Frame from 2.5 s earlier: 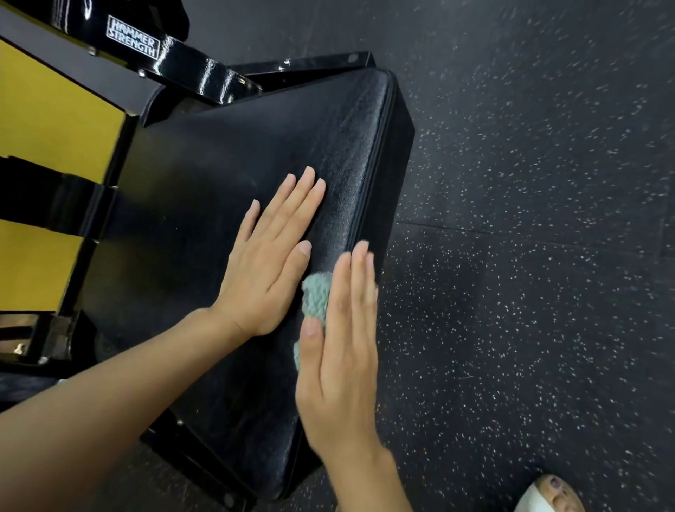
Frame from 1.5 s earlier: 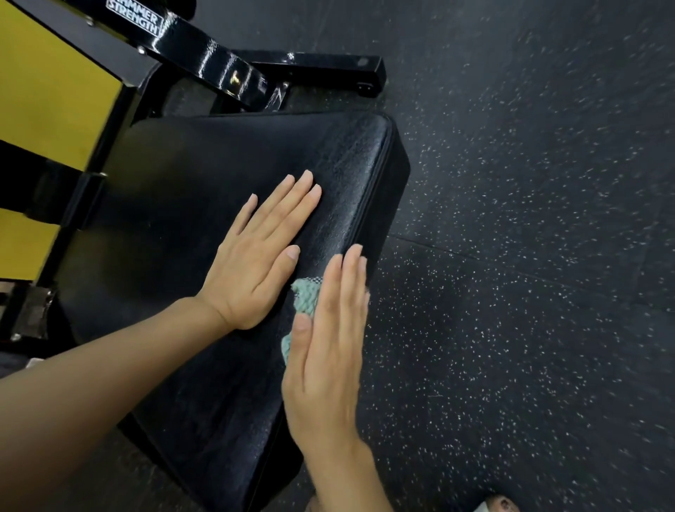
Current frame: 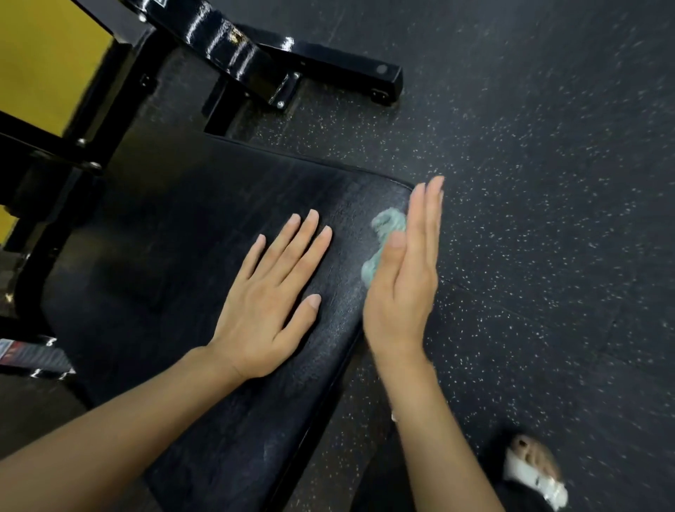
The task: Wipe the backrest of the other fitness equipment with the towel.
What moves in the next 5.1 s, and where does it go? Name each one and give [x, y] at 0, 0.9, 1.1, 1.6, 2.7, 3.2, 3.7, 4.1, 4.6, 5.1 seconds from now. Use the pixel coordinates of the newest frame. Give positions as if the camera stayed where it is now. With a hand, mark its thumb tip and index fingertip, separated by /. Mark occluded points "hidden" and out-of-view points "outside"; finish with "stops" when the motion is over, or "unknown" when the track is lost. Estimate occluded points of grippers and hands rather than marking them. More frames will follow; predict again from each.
teal knitted towel: [386, 245] [383, 240] [374, 217] [335, 194] [303, 185] [363, 185] [307, 183] [362, 175] [285, 179] [328, 172]
left hand: [317, 288]/[325, 227] [296, 223]/[264, 181] [288, 220]/[256, 183] [278, 217]/[250, 187] [265, 209]/[232, 187] [275, 194]/[237, 179] [270, 189]/[230, 176] [267, 189]/[228, 177] stops
right hand: [403, 230]/[423, 191] [341, 241]/[333, 208] [326, 224]/[317, 200] [309, 217]/[295, 192] [285, 172]/[254, 167] [347, 184]/[302, 174] [284, 167]/[250, 167] [354, 177]/[314, 162] [267, 164]/[240, 152] [315, 173]/[282, 152]

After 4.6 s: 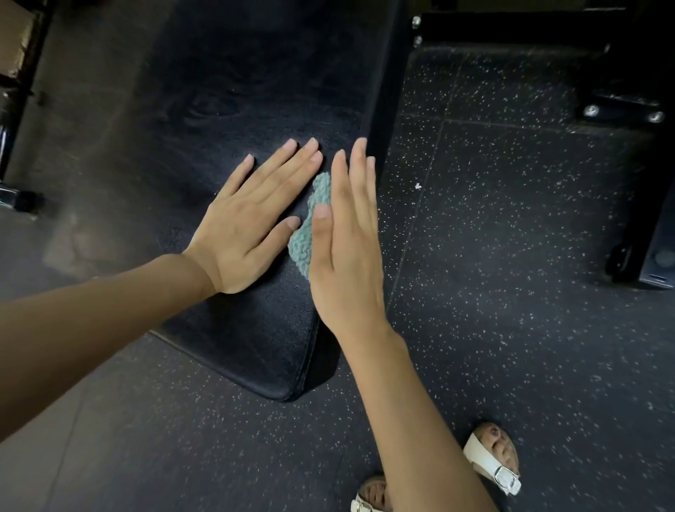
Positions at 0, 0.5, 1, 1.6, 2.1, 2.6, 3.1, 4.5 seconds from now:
teal knitted towel: [315, 227] [302, 290] [331, 187] [331, 202] [350, 108] [338, 133] [359, 61] [358, 63]
left hand: [298, 210]/[311, 153] [299, 212]/[310, 151] [301, 188]/[314, 132] [314, 133]/[328, 81] [322, 109]/[338, 58] [324, 96]/[343, 45] [325, 85]/[344, 32] [327, 54]/[348, 2]
right hand: [323, 202]/[346, 155] [302, 274]/[335, 219] [338, 161]/[359, 119] [340, 176]/[349, 128] [359, 74]/[377, 38] [349, 110]/[363, 66] [372, 27]/outside [367, 24]/outside

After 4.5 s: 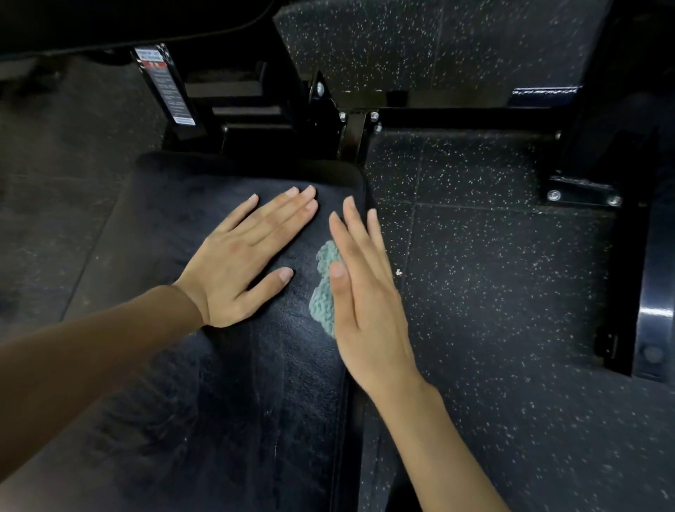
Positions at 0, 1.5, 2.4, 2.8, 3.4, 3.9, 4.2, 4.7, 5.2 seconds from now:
teal knitted towel: [329, 289] [343, 305] [236, 320] [31, 473] outside hidden hidden hidden hidden
left hand: [294, 262]/[309, 201] [260, 250]/[267, 201] [252, 331]/[193, 263] [29, 492]/[41, 456] outside unknown
right hand: [334, 256]/[332, 210] [285, 317]/[277, 273] [227, 292]/[216, 277] [10, 469]/[26, 428] outside unknown

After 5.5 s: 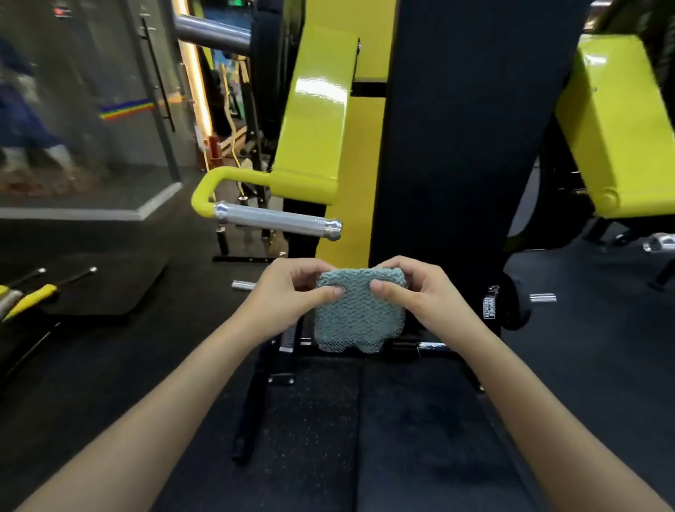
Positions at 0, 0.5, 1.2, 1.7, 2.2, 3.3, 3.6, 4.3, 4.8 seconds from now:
teal knitted towel: [359, 309] [382, 301] [380, 361] [375, 402] [355, 390] [338, 377] [342, 367] [362, 377] [363, 378]
left hand: [339, 293]/[346, 286] [379, 296]/[390, 285] [385, 357]/[390, 356] [374, 402]/[383, 397] [349, 387]/[356, 382] [339, 370]/[348, 363] [343, 359]/[345, 349] [360, 387]/[361, 370] [364, 379]/[368, 362]
right hand: [371, 284]/[369, 282] [396, 288]/[395, 284] [391, 354]/[394, 353] [388, 393]/[389, 393] [363, 382]/[366, 382] [345, 361]/[349, 363] [361, 380]/[363, 375] [351, 409]/[363, 389] [357, 419]/[363, 394]

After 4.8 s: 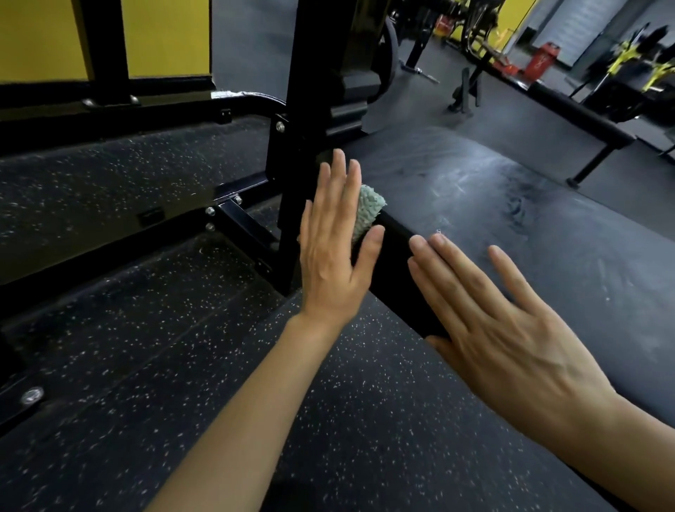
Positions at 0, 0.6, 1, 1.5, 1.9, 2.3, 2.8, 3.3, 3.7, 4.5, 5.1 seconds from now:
teal knitted towel: [356, 216] [378, 249] [346, 200] [371, 235] [366, 225] [353, 211] [392, 256] [415, 280] [383, 232] [435, 296] [462, 314]
left hand: [370, 214]/[346, 164] [367, 257]/[373, 213] [336, 210]/[322, 163] [371, 252]/[363, 209] [355, 236]/[348, 190] [351, 227]/[343, 183] [398, 265]/[384, 209] [434, 290]/[430, 234] [388, 238]/[370, 183] [453, 304]/[451, 249] [486, 328]/[494, 272]
right hand: [437, 320]/[429, 245] [421, 331]/[423, 248] [427, 326]/[426, 248] [431, 337]/[437, 261] [440, 350]/[447, 273] [438, 349]/[448, 272] [456, 354]/[453, 280] [486, 370]/[468, 297] [512, 394]/[490, 316] [542, 416]/[517, 339] [545, 423]/[523, 344]

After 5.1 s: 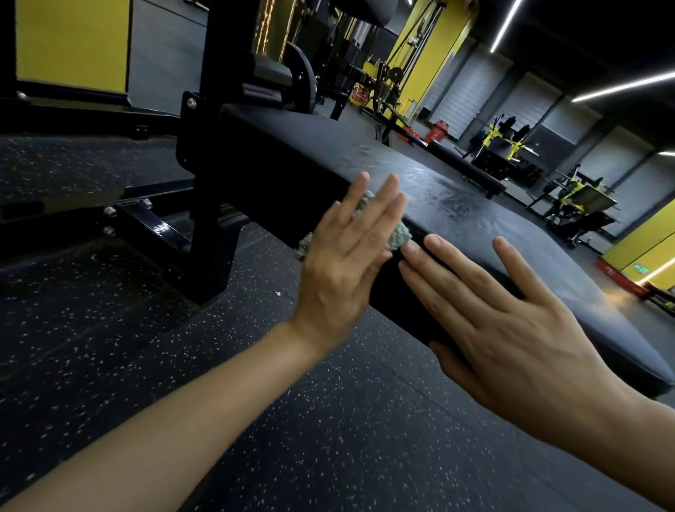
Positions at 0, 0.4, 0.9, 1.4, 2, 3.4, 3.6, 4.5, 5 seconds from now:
teal knitted towel: [361, 230] [358, 210] [401, 267] [397, 256] [438, 302] [439, 267] [460, 299] [518, 332] [564, 375]
left hand: [381, 235]/[385, 189] [360, 203]/[358, 155] [412, 278]/[411, 230] [396, 254]/[377, 207] [459, 300]/[442, 251] [450, 268]/[429, 215] [482, 302]/[465, 248] [530, 334]/[511, 279] [561, 369]/[563, 319]
right hand: [442, 331]/[416, 255] [475, 348]/[443, 271] [476, 350]/[461, 274] [507, 369]/[487, 289] [507, 369]/[487, 290] [585, 413]/[560, 330] [588, 418]/[563, 334] [631, 453]/[612, 364] [645, 459]/[622, 371]

